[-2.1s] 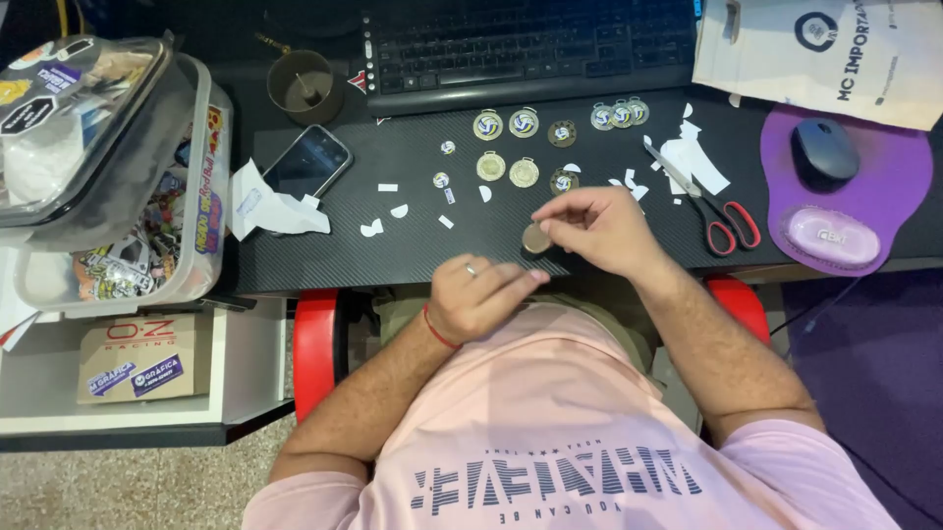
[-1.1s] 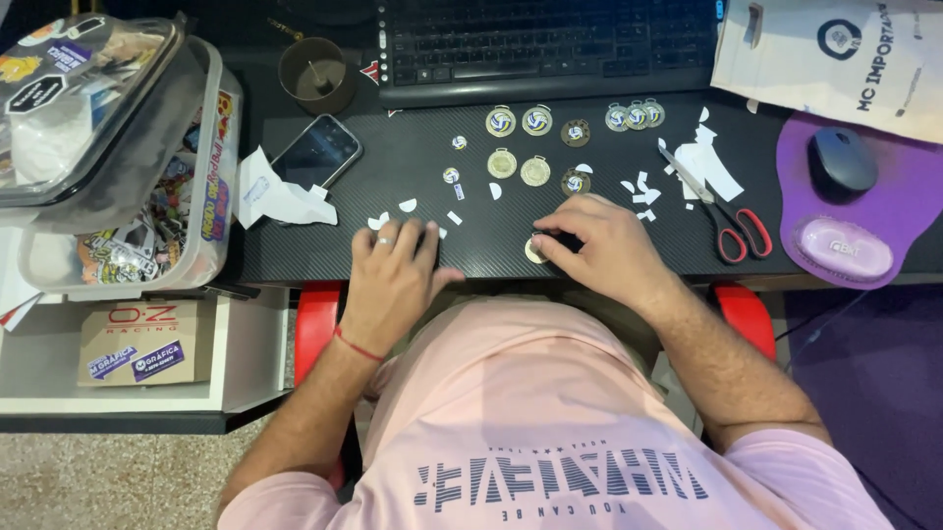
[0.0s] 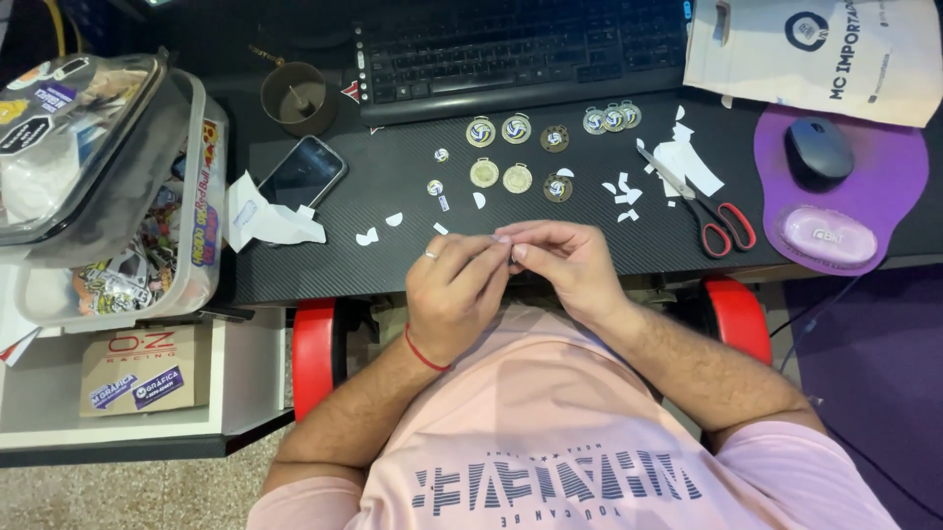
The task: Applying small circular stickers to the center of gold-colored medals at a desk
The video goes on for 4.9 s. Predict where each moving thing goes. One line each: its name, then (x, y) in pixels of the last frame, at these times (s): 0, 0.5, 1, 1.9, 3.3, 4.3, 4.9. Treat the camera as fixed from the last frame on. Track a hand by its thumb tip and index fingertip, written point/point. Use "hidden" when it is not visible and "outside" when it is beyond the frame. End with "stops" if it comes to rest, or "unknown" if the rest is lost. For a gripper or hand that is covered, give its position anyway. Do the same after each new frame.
small rectangular sticker: (505, 241) (509, 244) (503, 243) (503, 250) (510, 254) (542, 300) (551, 271)
left hand: (502, 249)/(513, 247) (505, 252)/(503, 240) (506, 253)/(498, 240) (503, 258)/(494, 241) (506, 264)/(511, 261) (528, 278)/(516, 274) (513, 252)/(511, 247)
right hand: (511, 248)/(505, 237) (513, 254)/(512, 243) (505, 262)/(509, 252) (507, 263)/(508, 253) (512, 262)/(516, 247) (537, 294)/(527, 282) (553, 267)/(539, 249)

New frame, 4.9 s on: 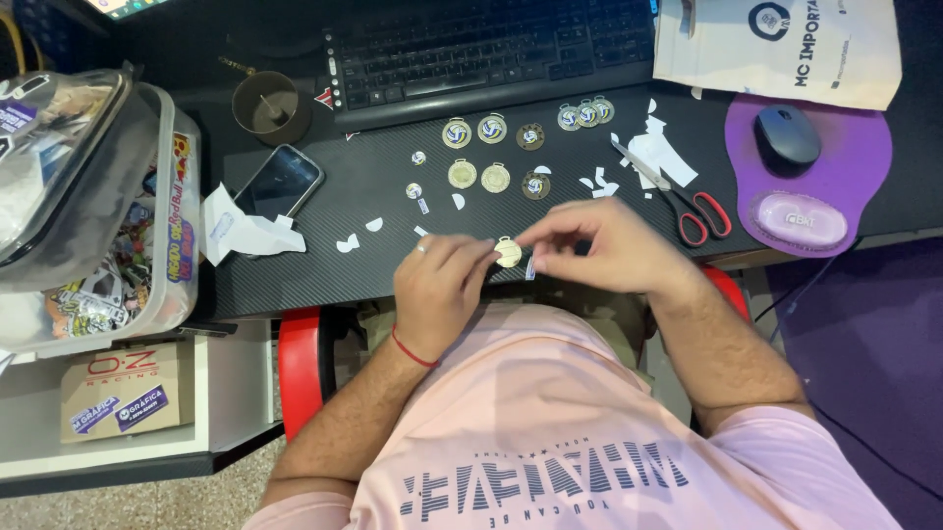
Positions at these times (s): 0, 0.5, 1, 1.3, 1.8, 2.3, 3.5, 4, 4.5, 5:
gold medal: (507, 253) (502, 242) (499, 215) (498, 216) (497, 218) (497, 217) (497, 220) (497, 219) (498, 224) (497, 230)
small rectangular sticker: (530, 268) (536, 235) (503, 226) (500, 223) (497, 223) (495, 222) (500, 223) (498, 222) (498, 227) hidden
left hand: (494, 251)/(492, 247) (507, 252)/(500, 237) (492, 231)/(487, 199) (493, 231)/(491, 205) (494, 232)/(492, 206) (494, 233)/(490, 208) (492, 228)/(488, 210) (487, 226)/(486, 209) (488, 228)/(488, 209) (488, 231)/(490, 217)
right hand: (534, 264)/(519, 247) (545, 227)/(538, 225) (513, 226)/(512, 213) (507, 225)/(508, 214) (505, 224)/(506, 213) (507, 222)/(506, 211) (515, 225)/(507, 201) (501, 241)/(503, 210) (506, 226)/(501, 217) (505, 233)/(496, 225)

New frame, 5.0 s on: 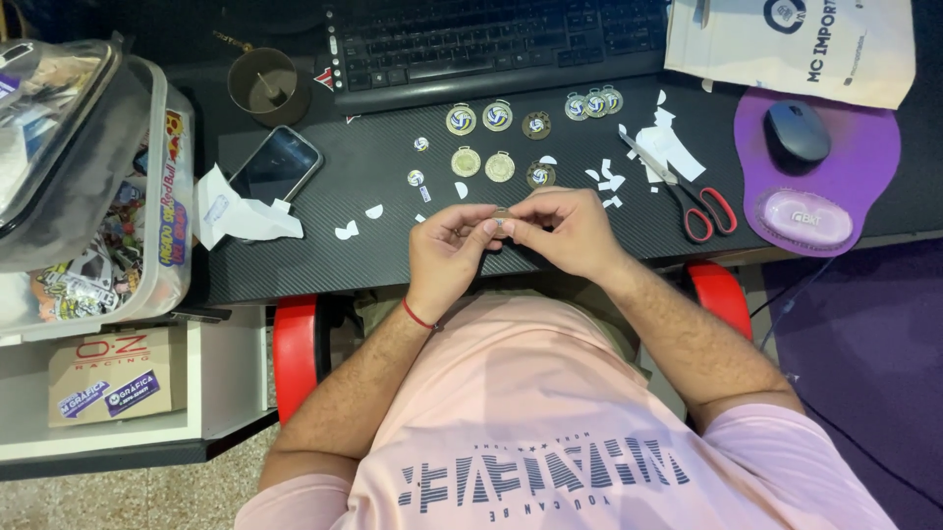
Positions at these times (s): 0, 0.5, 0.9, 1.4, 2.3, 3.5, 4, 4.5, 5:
gold medal: (501, 219) (541, 167) (573, 126) (558, 114) stops
gold medal: (500, 166) (500, 166) (500, 166) (500, 166) (500, 166) (515, 165) (514, 178) stops
round volleyball sticker: (415, 178) (415, 178) (415, 178) (415, 178) hidden (532, 171) (515, 183) stops
left hand: (492, 221)/(494, 206) (502, 228)/(496, 188) (513, 240)/(515, 229) (525, 259)/(526, 256) (413, 180)/(419, 174) (504, 176)/(504, 160) (513, 192)/(512, 173) stops
right hand: (509, 223)/(501, 215) (511, 228)/(509, 220) (579, 118)/(575, 105) (561, 107)/(562, 98) (536, 189)/(531, 179) (538, 174)/(539, 154) (528, 189)/(527, 176) (522, 188)/(528, 177) (520, 188)/(527, 178)

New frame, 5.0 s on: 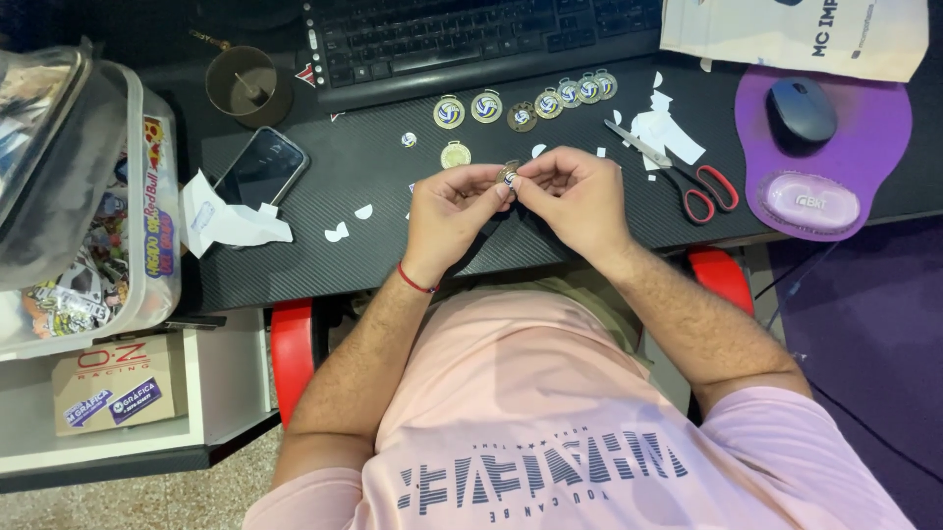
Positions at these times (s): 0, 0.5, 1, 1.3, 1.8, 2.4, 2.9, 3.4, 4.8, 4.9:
gold medal: (510, 175) (507, 178) (507, 179) (507, 179) (508, 179) (508, 178) (507, 185) (510, 182) (498, 222) (498, 222)
left hand: (509, 187)/(507, 169) (501, 183)/(501, 167) (503, 184)/(501, 168) (504, 187)/(502, 169) (504, 190)/(503, 166) (500, 187)/(501, 163) (502, 188)/(502, 167) (501, 186)/(498, 158) (497, 255)/(503, 250) (499, 258)/(502, 249)
right hand: (511, 182)/(519, 171) (524, 174)/(520, 163) (518, 190)/(516, 167) (518, 188)/(515, 166) (516, 189)/(516, 168) (516, 189)/(518, 170) (512, 191)/(513, 173) (517, 190)/(516, 175) (507, 251)/(496, 243) (508, 248)/(496, 237)

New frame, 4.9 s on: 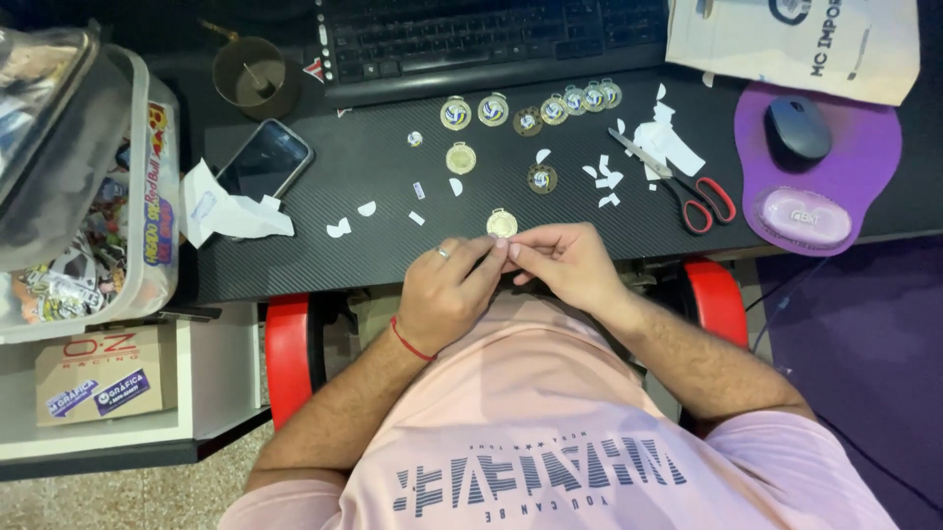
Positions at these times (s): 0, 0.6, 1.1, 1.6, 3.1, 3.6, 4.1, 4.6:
round volleyball sticker: hidden (504, 244) (509, 256) (508, 250) (566, 195) (584, 190) (585, 187) (592, 182)
red and black scissors: (676, 181) (676, 181) (676, 181) (676, 181) (660, 227) (637, 225) (637, 223) (648, 216)
left hand: (503, 259)/(506, 251) (509, 263)/(511, 253) (504, 281)/(512, 272) (512, 266)/(504, 250) (564, 202)/(568, 203) (582, 196)/(583, 204) (584, 193)/(585, 204) (595, 185)/(597, 193)
right hand: (510, 250)/(499, 239) (515, 251)/(500, 239) (521, 257)/(510, 259) (522, 247)/(518, 246) (678, 278)/(660, 214) (655, 272)/(640, 229) (657, 274)/(642, 230) (664, 267)/(655, 229)

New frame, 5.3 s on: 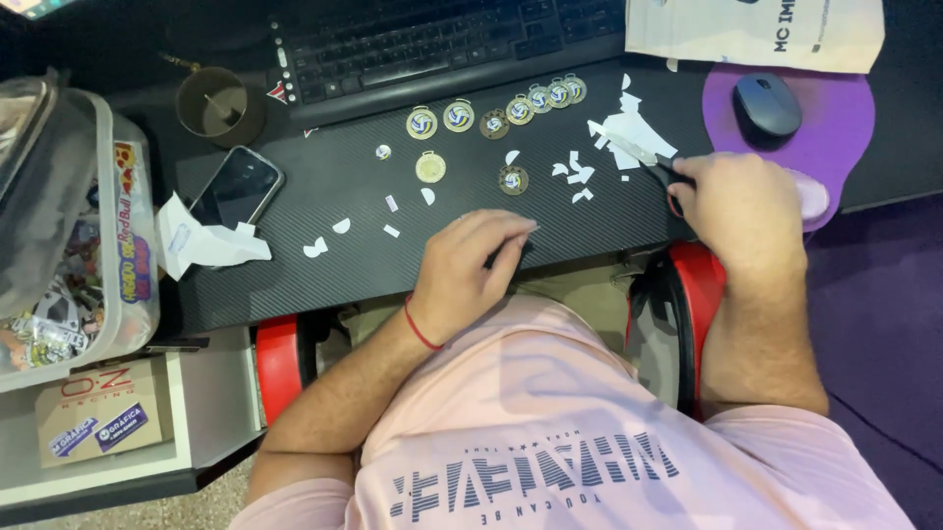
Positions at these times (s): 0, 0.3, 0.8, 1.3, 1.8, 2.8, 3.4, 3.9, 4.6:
round volleyball sticker: (545, 239) (538, 270) (522, 246) (507, 232) (496, 227) (489, 227) stops
left hand: (519, 236)/(531, 230) (520, 290)/(530, 278) (451, 215)/(451, 210) (486, 233)/(478, 208) (473, 231)/(477, 208) (489, 232)/(479, 212) (478, 225)/(474, 205) stops
right hand: (674, 188)/(676, 168) (557, 266)/(543, 256) (526, 241)/(527, 241) (514, 227)/(517, 228) (506, 232)/(508, 221) (500, 232)/(500, 221) (497, 225)/(497, 204) stops

